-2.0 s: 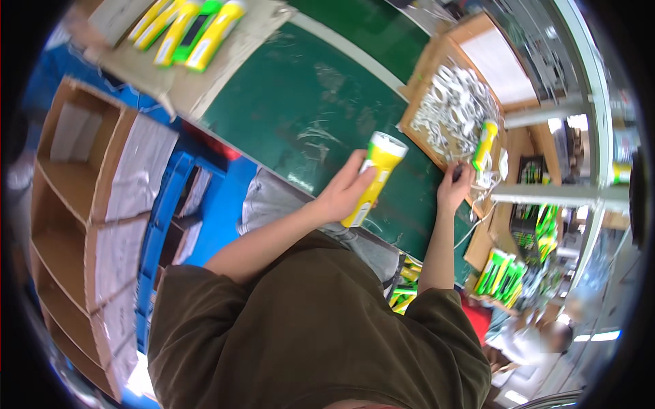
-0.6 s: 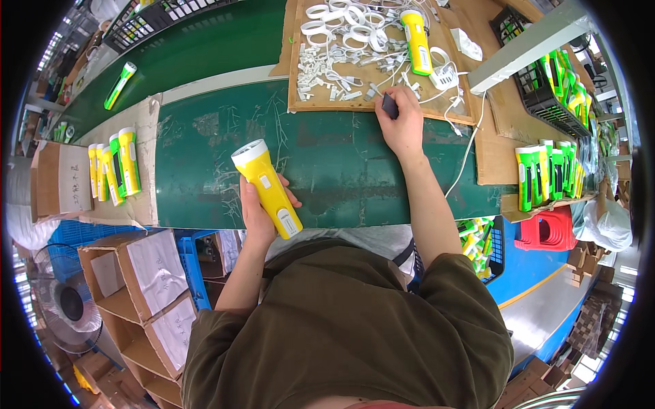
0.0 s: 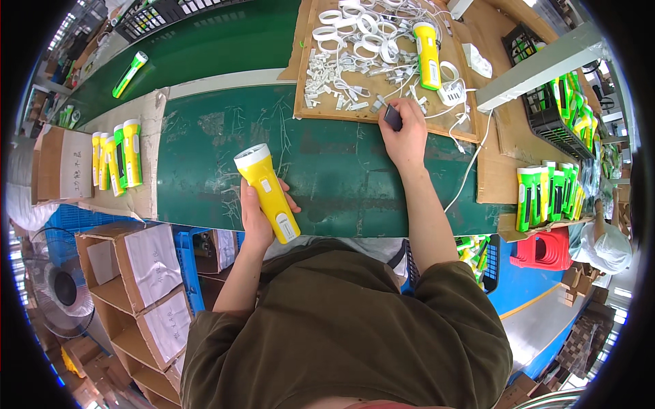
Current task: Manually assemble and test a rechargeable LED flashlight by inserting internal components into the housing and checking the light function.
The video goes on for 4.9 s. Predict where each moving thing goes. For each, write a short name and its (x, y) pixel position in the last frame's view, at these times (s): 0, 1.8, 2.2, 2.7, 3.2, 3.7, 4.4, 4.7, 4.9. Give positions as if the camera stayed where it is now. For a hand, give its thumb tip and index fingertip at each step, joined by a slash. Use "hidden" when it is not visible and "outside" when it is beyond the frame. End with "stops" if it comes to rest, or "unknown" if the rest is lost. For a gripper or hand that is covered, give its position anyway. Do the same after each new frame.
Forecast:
yellow and green flashlight: (268, 194) (347, 60) (356, 75) (346, 75) (348, 79) (360, 70) (371, 73) (376, 77) (351, 80)
small black card: (393, 118) (411, 127) (409, 131) (409, 132) (412, 131) (413, 103) (383, 103) (375, 102) (377, 103)
left hand: (244, 185)/(270, 174) (340, 33)/(359, 49) (362, 57)/(366, 67) (350, 52)/(361, 63) (349, 51)/(362, 67) (362, 49)/(367, 50) (376, 69)/(386, 57) (376, 75)/(386, 64) (356, 48)/(370, 50)
right hand: (384, 119)/(392, 110) (387, 116)/(397, 117) (389, 115)/(402, 125) (391, 118)/(404, 127) (388, 118)/(397, 109) (392, 98)/(401, 94) (373, 105)/(381, 102) (372, 110)/(382, 108) (360, 133)/(369, 128)

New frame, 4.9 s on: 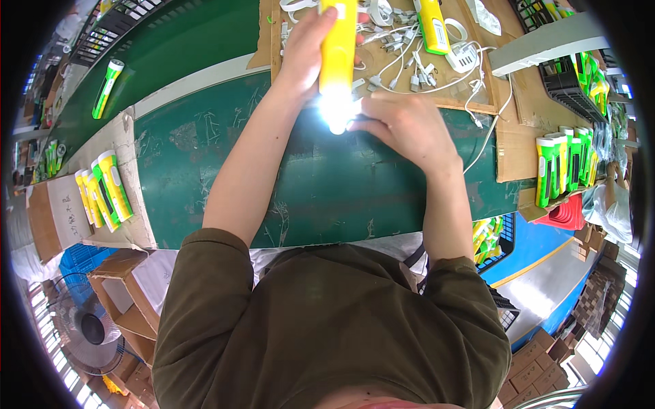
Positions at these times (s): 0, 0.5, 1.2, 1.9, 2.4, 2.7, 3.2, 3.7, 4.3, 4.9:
yellow and green flashlight: (338, 56) (355, 50) (341, 45) (359, 56) (368, 66) (369, 72) (372, 75) (370, 76) (329, 46) (571, 140)
small black card: (375, 81) (379, 81) (400, 78) (431, 93) (435, 95) (445, 83) (445, 79) (438, 77) (386, 84) (536, 137)
white charging cable: (397, 58) (397, 58) (397, 58) (401, 55) (406, 56) (408, 53) (409, 53) (409, 54) (409, 43) (409, 43)
left hand: (337, 16)/(356, 15) (355, 29)/(364, 19) (346, 21)/(354, 25) (339, 20)/(374, 37) (365, 37)/(373, 32) (383, 62)/(374, 30) (357, 37)/(385, 54) (354, 37)/(381, 54) (305, 18)/(337, 11) (365, 51)/(371, 43)
right hand: (359, 122)/(368, 114) (346, 84)/(366, 76) (376, 88)/(400, 80) (395, 72)/(416, 81) (395, 71)/(414, 80) (399, 68)/(425, 86) (403, 75)/(430, 87) (397, 72)/(421, 84) (383, 85)/(403, 79) (521, 138)/(535, 134)

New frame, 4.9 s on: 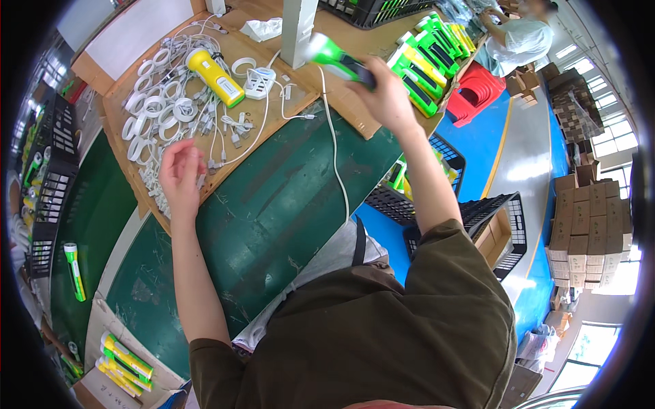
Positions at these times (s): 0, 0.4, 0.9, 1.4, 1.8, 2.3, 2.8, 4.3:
yellow and green flashlight: (341, 60) (396, 90) (401, 80) stops
yellow and green flashlight: (75, 271) (75, 271) (75, 271) (75, 271) (75, 271) (84, 266) (150, 203) (168, 195)
small black card: (363, 76) (390, 95) (399, 84) (378, 134) (352, 191) (357, 200) (351, 202) (217, 171)
left hand: (190, 152)/(191, 141) (174, 153)/(178, 145) (176, 155)/(181, 146) (184, 144)/(184, 138) (93, 251)/(77, 259) (96, 254)/(79, 254) (141, 166)/(158, 154) (170, 164)/(175, 152)
right hand: (352, 90)/(361, 74) (386, 101)/(398, 89) (394, 91)/(407, 80) (406, 80)/(416, 67) (338, 181)/(354, 186) (340, 189)/(352, 195) (338, 190)/(346, 195) (213, 183)/(210, 172)

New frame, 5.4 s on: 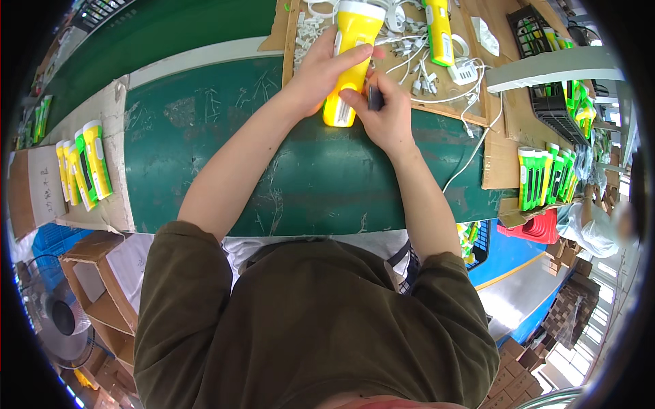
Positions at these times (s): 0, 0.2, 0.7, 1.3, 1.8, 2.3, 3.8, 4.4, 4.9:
yellow and green flashlight: (351, 63) (338, 59) (335, 57) (357, 60) (346, 62) (345, 68) (349, 89) stops
small black card: (375, 97) (378, 101) (381, 100) (417, 87) (392, 85) (399, 95) (398, 87) stops
left hand: (359, 37)/(369, 34) (351, 31)/(362, 43) (342, 31)/(353, 46) (351, 29)/(367, 33) (339, 21)/(364, 40) (344, 28)/(364, 47) (340, 17)/(359, 11) (344, 21)/(354, 13) (346, 22)/(354, 12)
right hand: (341, 91)/(369, 95) (351, 90)/(373, 99) (362, 93)/(374, 83) (398, 79)/(389, 83) (379, 79)/(363, 90) (372, 84)/(367, 92) (356, 93)/(386, 86) stops

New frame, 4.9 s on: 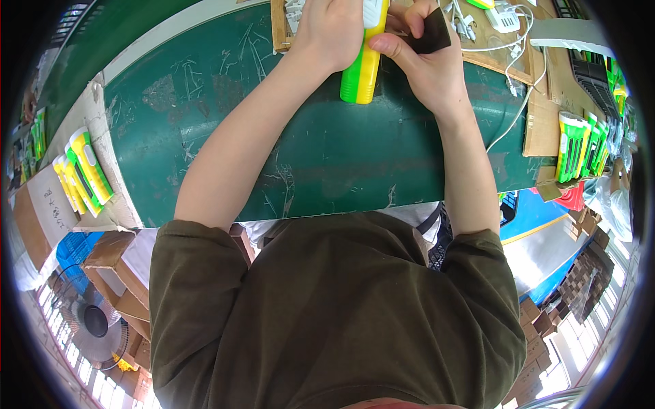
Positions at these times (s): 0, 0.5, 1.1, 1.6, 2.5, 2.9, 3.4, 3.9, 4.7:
small black card: (431, 33) (430, 31) (433, 30) (432, 29) (431, 28) (433, 28) (435, 28) (443, 27) (439, 24)
right hand: (371, 39)/(413, 30) (371, 37)/(412, 29) (372, 37)/(416, 28) (371, 37)/(415, 28) (370, 36)/(414, 27) (371, 36)/(415, 28) (373, 34)/(415, 27) (402, 17)/(404, 9) (407, 14)/(407, 18)

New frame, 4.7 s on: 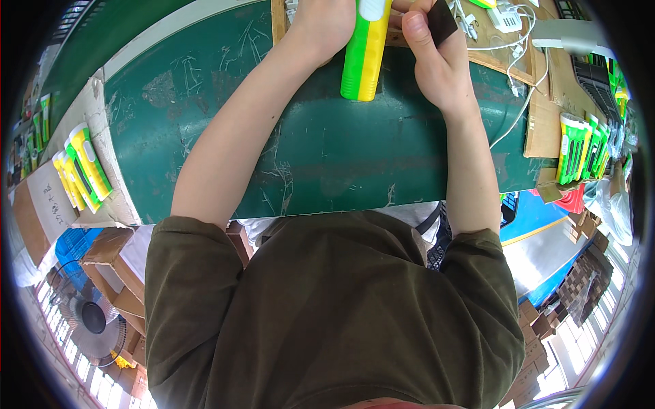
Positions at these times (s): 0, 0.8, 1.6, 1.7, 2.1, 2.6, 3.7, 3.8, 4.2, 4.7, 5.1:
yellow and green flashlight: (367, 29) (331, 11) (372, 12) (364, 9) (360, 9) (360, 15) stops
yellow and green flashlight: (483, 3) (483, 3) outside outside outside (408, 19) stops
small black card: (441, 21) (554, 96) outside outside (462, 15) (451, 27) (454, 20) stops
right hand: (408, 11)/(409, 15) (517, 63)/(524, 57) outside outside (407, 14)/(437, 18) (399, 47)/(424, 26) (421, 50)/(426, 19) stops

